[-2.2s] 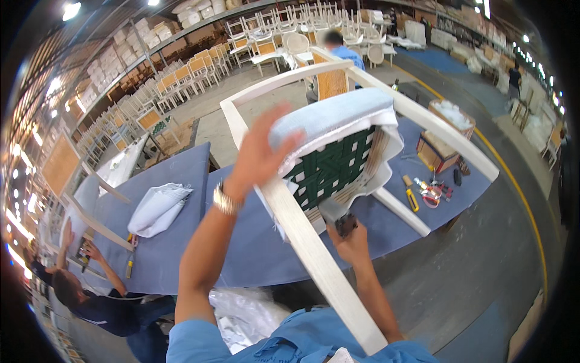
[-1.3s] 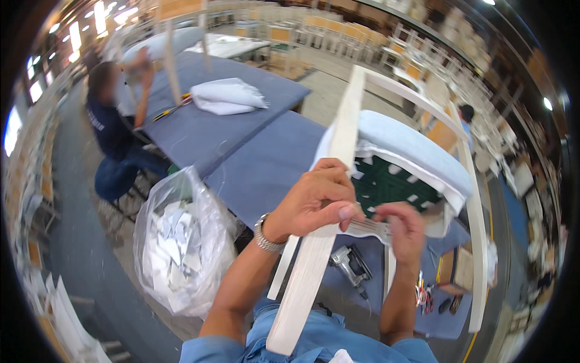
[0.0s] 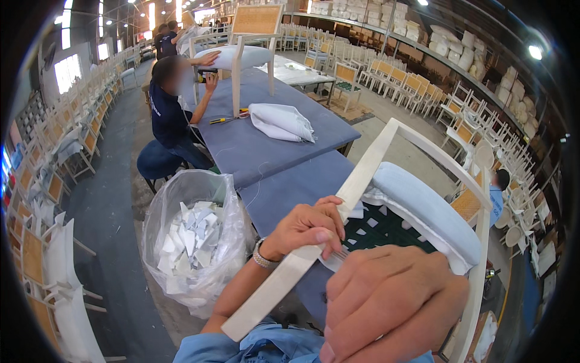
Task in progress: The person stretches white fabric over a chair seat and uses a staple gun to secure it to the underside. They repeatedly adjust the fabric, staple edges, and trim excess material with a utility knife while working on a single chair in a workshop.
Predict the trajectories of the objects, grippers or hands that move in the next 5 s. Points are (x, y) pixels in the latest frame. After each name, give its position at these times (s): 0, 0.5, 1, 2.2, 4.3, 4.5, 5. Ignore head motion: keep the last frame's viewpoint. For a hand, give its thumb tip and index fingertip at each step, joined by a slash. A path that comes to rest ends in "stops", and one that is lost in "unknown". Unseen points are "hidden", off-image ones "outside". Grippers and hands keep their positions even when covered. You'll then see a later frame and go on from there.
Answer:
left hand: (332, 237)/(336, 249) (345, 257)/(348, 247) (400, 125)/(384, 107) (400, 135)/(383, 126) (390, 131)/(380, 133) (388, 127)/(379, 129) (429, 163)/(430, 141)
right hand: outside/(347, 354) (430, 188)/(425, 164) (423, 215)/(424, 179) (388, 199)/(386, 166) (481, 197)/(468, 183) (458, 215)/(451, 198) (469, 295)/(480, 255)

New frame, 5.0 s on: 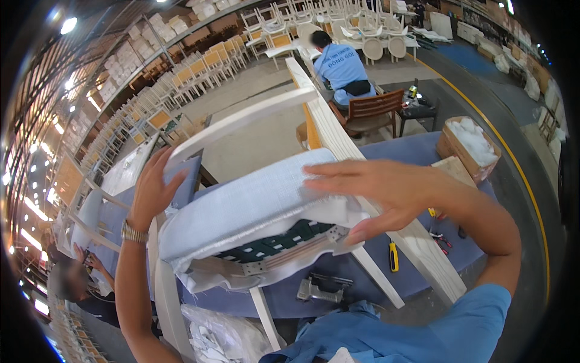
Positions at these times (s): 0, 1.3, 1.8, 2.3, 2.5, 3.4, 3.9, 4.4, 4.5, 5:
silver pneumatic staple gun: (321, 289) (314, 280) (355, 242) (354, 233) (354, 233) (360, 239) (359, 234) (357, 233) (364, 235) (372, 236)
left hand: (188, 170)/(175, 148) (325, 126)/(319, 150) (356, 163)/(320, 149) (354, 166)/(315, 153) (356, 167)/(313, 155) (344, 155)/(322, 147) (310, 144)/(304, 161) (324, 214)/(322, 153) (316, 233)/(324, 166) (257, 114)/(282, 119)
right hand: (352, 240)/(316, 178) (318, 294)/(318, 277) (333, 261)/(357, 225) (342, 247)/(356, 223) (340, 254)/(353, 223) (338, 251)/(356, 222) (344, 242)/(347, 234) (340, 246)/(348, 232) (343, 245)/(348, 235) (350, 244)/(360, 228)

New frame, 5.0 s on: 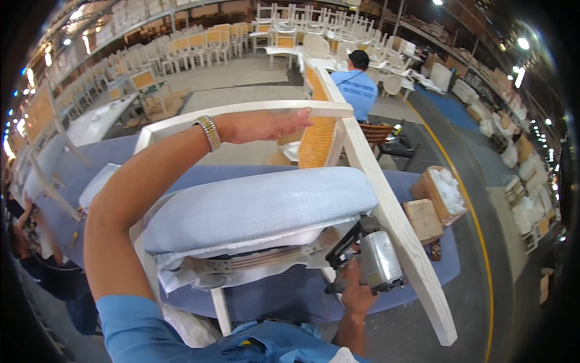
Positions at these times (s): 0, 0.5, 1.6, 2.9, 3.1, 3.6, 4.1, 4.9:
silver pneumatic staple gun: (374, 257) (361, 277) (297, 283) (243, 297) (242, 314) (245, 334) (240, 341) (260, 278)
left hand: (305, 112)/(311, 124) (299, 162)/(293, 177) (260, 235)/(291, 180) (166, 354)/(181, 344) (159, 347)/(177, 342) (179, 333)/(181, 318) (255, 160)/(258, 173) (234, 234)/(256, 165)
right hand: (350, 262)/(361, 248) (339, 275)/(342, 266) (266, 298)/(280, 274) (242, 314)/(247, 307) (231, 327)/(237, 315) (236, 344)/(248, 333) (230, 349)/(243, 335) (236, 286)/(249, 274)

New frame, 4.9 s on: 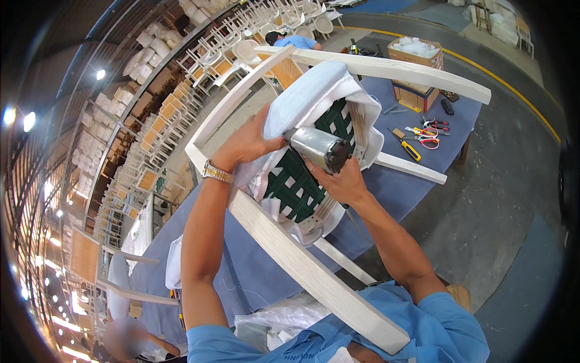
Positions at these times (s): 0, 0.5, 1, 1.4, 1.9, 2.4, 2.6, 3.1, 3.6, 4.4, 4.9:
silver pneumatic staple gun: (317, 148) (313, 153) (308, 160) (334, 155) (306, 162) (303, 165) (304, 166) (314, 166) (298, 176) (290, 182) (297, 188)
left hand: (284, 144)/(266, 103) (279, 148)/(267, 104) (277, 161)/(272, 107) (247, 113)/(241, 101) (274, 154)/(259, 113) (267, 158)/(258, 112) (275, 167)/(268, 117) (252, 139)/(242, 127) (264, 164)/(247, 124) (259, 172)/(250, 123) (260, 130)/(251, 118)
right hand: (309, 168)/(310, 153) (308, 172)/(311, 157) (303, 182)/(307, 164) (318, 171)/(319, 161) (299, 178)/(302, 166) (301, 188)/(302, 161) (302, 186)/(305, 162) (301, 183)/(301, 172) (294, 199)/(295, 176) (290, 201)/(290, 177) (290, 209)/(289, 191)

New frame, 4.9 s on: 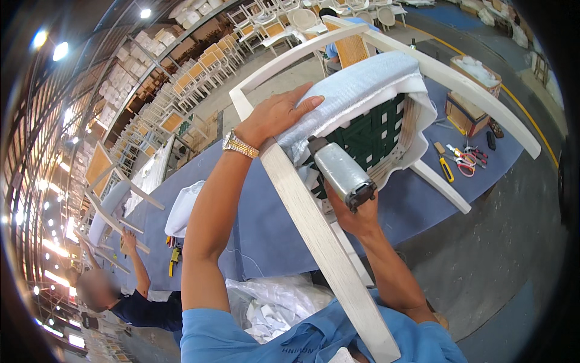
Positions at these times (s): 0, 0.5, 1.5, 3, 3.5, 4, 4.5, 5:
silver pneumatic staple gun: (343, 173) (317, 177) (323, 175) (389, 220) (399, 203) stops
left hand: (316, 100)/(305, 84) (322, 112)/(308, 86) (315, 120)/(310, 89) (325, 192)/(333, 196) (280, 208)/(317, 201) (286, 207)/(323, 191) (320, 199)/(317, 187) (318, 100)/(291, 102)
right hand: (325, 192)/(330, 173) (310, 203)/(317, 170) (312, 198)/(321, 166) (388, 230)/(385, 213) (339, 126)/(318, 112) (286, 131)/(266, 119) (345, 67)/(326, 71) (330, 29)/(322, 52)

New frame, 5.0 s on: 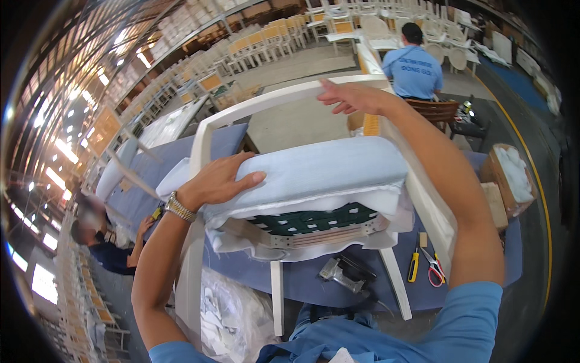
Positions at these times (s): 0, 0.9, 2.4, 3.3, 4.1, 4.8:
yellow-handled screwdriver: (413, 265) (413, 265) (491, 252) (190, 212) (197, 217) (209, 221)
left hand: (259, 176)/(249, 157) (221, 134)/(209, 123) (200, 169)/(192, 145) (209, 195)/(204, 160) stops
right hand: (323, 81)/(323, 98) (224, 160)/(214, 128) (490, 248)/(492, 242) (252, 196)/(225, 191) (264, 206)/(227, 195) (260, 213)/(241, 193)

